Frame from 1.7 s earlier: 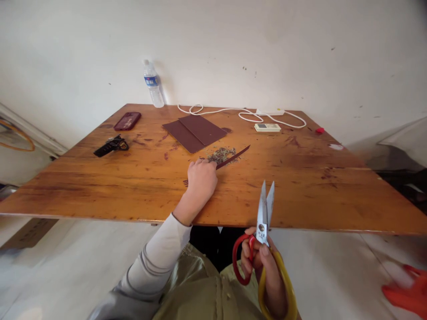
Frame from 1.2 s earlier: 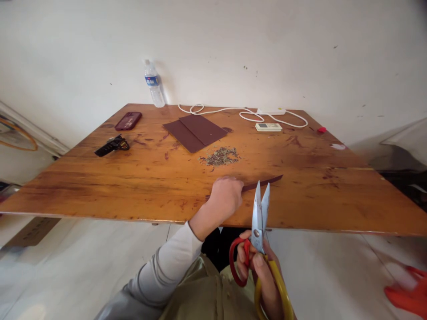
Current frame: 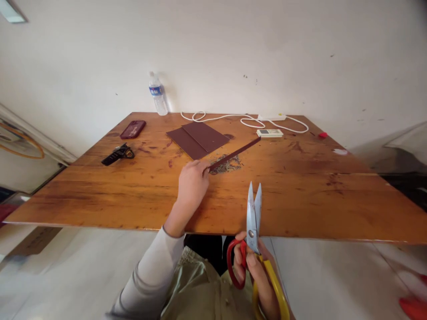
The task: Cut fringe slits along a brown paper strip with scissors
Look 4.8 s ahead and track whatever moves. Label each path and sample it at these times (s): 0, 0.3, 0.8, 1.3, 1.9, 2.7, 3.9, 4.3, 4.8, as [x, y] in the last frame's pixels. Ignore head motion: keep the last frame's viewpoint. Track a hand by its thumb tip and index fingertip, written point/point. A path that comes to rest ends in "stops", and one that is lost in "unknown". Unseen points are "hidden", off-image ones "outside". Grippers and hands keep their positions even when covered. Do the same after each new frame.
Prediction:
brown paper strip: [224, 160] [228, 170] [225, 186] [230, 186] [228, 192] [224, 188] [225, 189] [224, 191] [231, 199]
scissors with red and yellow handles: [252, 242] [253, 244] [254, 245] [254, 241] [255, 241] [253, 242] [252, 243] [254, 245] [255, 260]
left hand: [205, 170]/[212, 171] [224, 187]/[221, 187] [229, 199]/[223, 197] [233, 199]/[227, 196] [233, 201]/[226, 199] [230, 196]/[224, 197] [230, 197]/[225, 198] [228, 200]/[223, 201] [234, 215]/[230, 212]
right hand: [246, 252]/[235, 247] [251, 254]/[236, 244] [254, 250]/[243, 243] [254, 244]/[244, 245] [248, 246]/[239, 250] [246, 245]/[239, 261] [245, 247]/[237, 254] [248, 249]/[239, 253] [260, 273]/[242, 266]

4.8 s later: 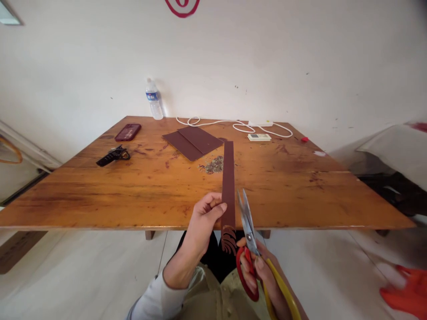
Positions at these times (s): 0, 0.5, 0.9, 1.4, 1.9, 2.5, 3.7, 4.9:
scissors with red and yellow handles: [252, 245] [249, 249] [248, 246] [246, 237] stops
left hand: [232, 204]/[228, 203] [233, 207]/[231, 206] [233, 207]/[232, 201] [231, 202]/[231, 191] [233, 198]/[233, 190] [235, 203]/[234, 192] [234, 203]/[233, 192] [233, 201]/[229, 200]
right hand: [256, 255]/[240, 254] [250, 255]/[238, 258] [248, 252]/[236, 249] [245, 241]/[233, 239] [245, 239]/[235, 241] [243, 237]/[240, 251] [251, 238]/[240, 249] [249, 237]/[236, 239]

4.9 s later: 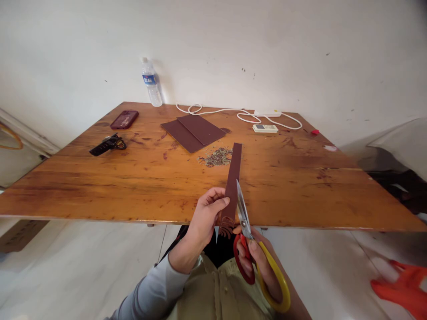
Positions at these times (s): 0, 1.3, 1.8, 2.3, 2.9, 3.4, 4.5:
brown paper strip: [232, 185] [230, 182] [209, 158] [231, 180] [222, 168] [229, 168] [238, 168]
scissors with red and yellow handles: [246, 233] [248, 231] [261, 228] [263, 224] [257, 240] [248, 243] [246, 237]
left hand: [233, 199]/[228, 197] [232, 198]/[228, 194] [230, 183]/[224, 182] [240, 190]/[229, 190] [229, 181]/[221, 183] [232, 180]/[230, 176] [231, 194]/[227, 194]
right hand: [248, 237]/[234, 236] [257, 243]/[235, 238] [265, 235]/[246, 227] [260, 239]/[248, 222] [264, 245]/[244, 241] [254, 257]/[237, 251] [251, 248]/[233, 235]

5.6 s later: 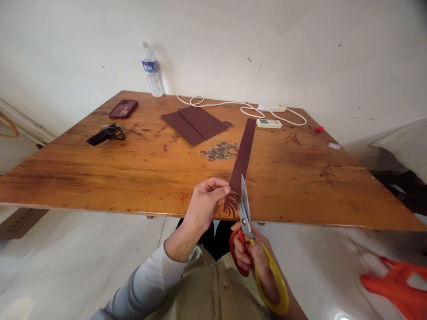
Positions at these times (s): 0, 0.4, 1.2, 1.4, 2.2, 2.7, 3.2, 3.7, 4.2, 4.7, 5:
brown paper strip: [241, 165] [242, 165] [250, 171] [253, 170] [257, 171] [255, 178] [249, 169] [247, 171] [253, 178] stops
scissors with red and yellow handles: [246, 230] [246, 231] [246, 238] [245, 237] [245, 234] [244, 237] [243, 238] [244, 240] [246, 245] stops
left hand: [233, 189]/[229, 190] [233, 190]/[228, 190] [229, 190]/[226, 193] [230, 191]/[226, 193] [235, 191]/[231, 197] [234, 194]/[229, 198] [228, 188]/[223, 193] [227, 188]/[220, 192] [225, 190]/[221, 194] stops
right hand: [254, 241]/[233, 232] [255, 243]/[232, 234] [253, 250]/[231, 243] [251, 249]/[231, 241] [248, 246]/[231, 236] [250, 252]/[231, 241] [251, 254]/[229, 239] [249, 256]/[230, 245] [248, 259]/[231, 251] [247, 258]/[230, 250] [248, 259]/[230, 254]

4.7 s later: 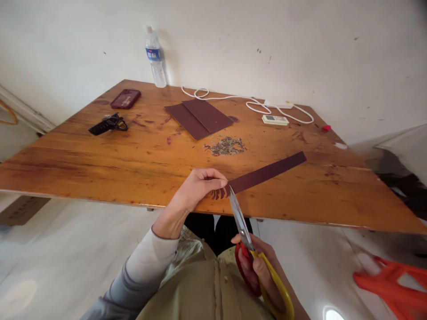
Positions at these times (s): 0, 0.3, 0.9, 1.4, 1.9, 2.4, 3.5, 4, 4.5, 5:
brown paper strip: [260, 175] [261, 176] [261, 184] [260, 186] [255, 187] [264, 192] [263, 193] [264, 200] [260, 200] [255, 202]
scissors with red and yellow handles: [246, 241] [248, 243] [248, 245] [247, 246] [247, 244] [248, 247] [251, 246] [254, 248] [254, 250] [257, 250]
left hand: [229, 184]/[226, 186] [230, 185]/[227, 189] [227, 186]/[227, 193] [227, 187]/[227, 194] [227, 183]/[226, 190] [229, 187]/[227, 194] [226, 191]/[228, 197] [225, 193]/[227, 201] stops
right hand: [252, 254]/[233, 245] [253, 255]/[234, 249] [253, 258]/[234, 251] [250, 257]/[234, 257] [248, 258]/[235, 252] [250, 260]/[236, 252] [253, 259]/[239, 256] [254, 263]/[243, 257] [253, 261]/[243, 257] [250, 259]/[252, 266]

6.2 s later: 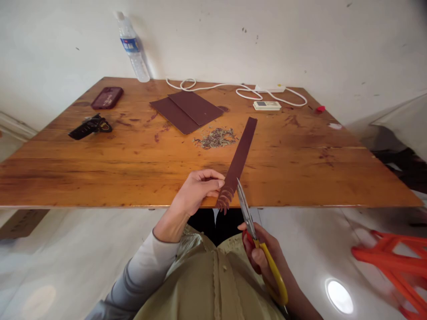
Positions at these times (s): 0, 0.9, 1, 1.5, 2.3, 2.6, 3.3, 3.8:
brown paper strip: [238, 164] [233, 157] [233, 157] [234, 155] [236, 155] [238, 157] [242, 161] [246, 158]
right hand: [249, 246]/[238, 232] [253, 246]/[234, 228] [253, 245]/[234, 227] [248, 245]/[235, 229] [250, 242]/[232, 233] [250, 242]/[232, 235] [253, 244]/[233, 240] [258, 248]/[234, 241]

